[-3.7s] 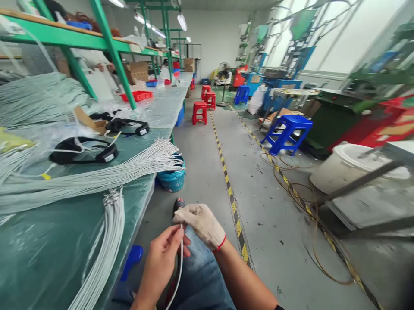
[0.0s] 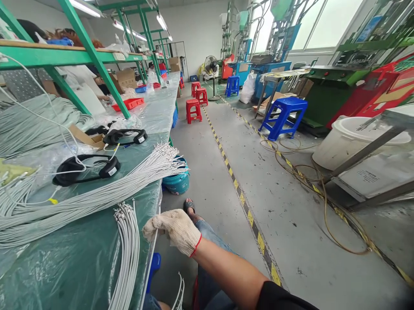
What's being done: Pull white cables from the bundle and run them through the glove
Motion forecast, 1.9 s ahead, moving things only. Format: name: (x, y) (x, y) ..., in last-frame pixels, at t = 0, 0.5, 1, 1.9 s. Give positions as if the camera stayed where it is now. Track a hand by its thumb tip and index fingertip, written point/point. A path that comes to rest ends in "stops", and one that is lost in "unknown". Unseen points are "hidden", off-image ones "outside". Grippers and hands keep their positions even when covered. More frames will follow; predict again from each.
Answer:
white cable: (151, 256) (157, 258) (186, 248) (200, 275)
right hand: (151, 224)/(147, 235) (160, 211)/(160, 223) (185, 218)/(178, 237) (187, 229)/(198, 240)

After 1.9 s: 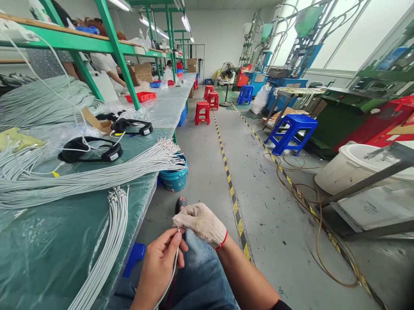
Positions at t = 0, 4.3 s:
left hand: (183, 231)/(187, 237) outside/(137, 306)
right hand: (172, 218)/(180, 232) (177, 208)/(178, 209)

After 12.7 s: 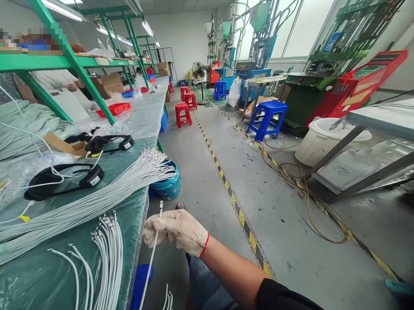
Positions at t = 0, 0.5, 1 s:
white cable: (151, 260) (166, 279) (176, 292)

